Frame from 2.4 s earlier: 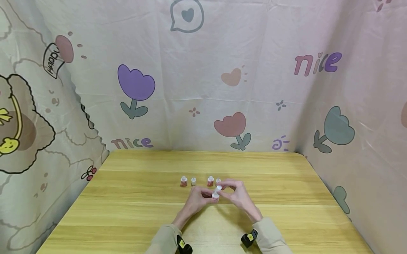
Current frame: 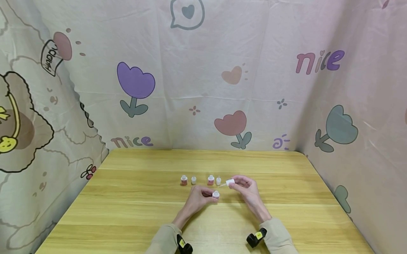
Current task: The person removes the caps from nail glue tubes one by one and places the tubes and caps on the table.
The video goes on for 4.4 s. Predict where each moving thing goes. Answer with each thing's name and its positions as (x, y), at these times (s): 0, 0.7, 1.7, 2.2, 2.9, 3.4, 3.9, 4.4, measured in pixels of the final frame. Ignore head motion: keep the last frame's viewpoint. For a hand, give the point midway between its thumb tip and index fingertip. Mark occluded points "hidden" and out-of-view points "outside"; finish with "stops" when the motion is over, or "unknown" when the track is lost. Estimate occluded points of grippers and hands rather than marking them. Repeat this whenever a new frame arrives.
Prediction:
small pink nail glue bottle: (216, 195) (216, 195) (216, 195) (217, 195) (224, 192) (230, 189) (235, 185) (238, 183)
white glue cap with brush: (230, 182) (233, 183) (235, 182) (237, 183) (241, 183) (243, 183) stops
left hand: (215, 200) (215, 200) (214, 200) (216, 199) (223, 196) (229, 192) (234, 189) (236, 186)
right hand: (227, 185) (228, 184) (231, 183) (233, 185) (237, 186) (240, 186) stops

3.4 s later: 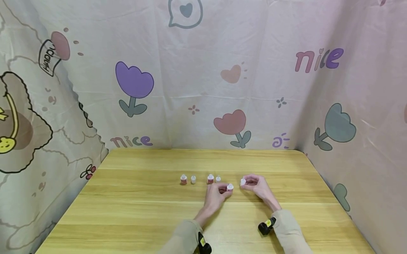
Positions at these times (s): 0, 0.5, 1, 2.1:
small pink nail glue bottle: (230, 188) (235, 184) (237, 182) (238, 181)
left hand: (229, 191) (233, 188) (236, 185) (235, 184)

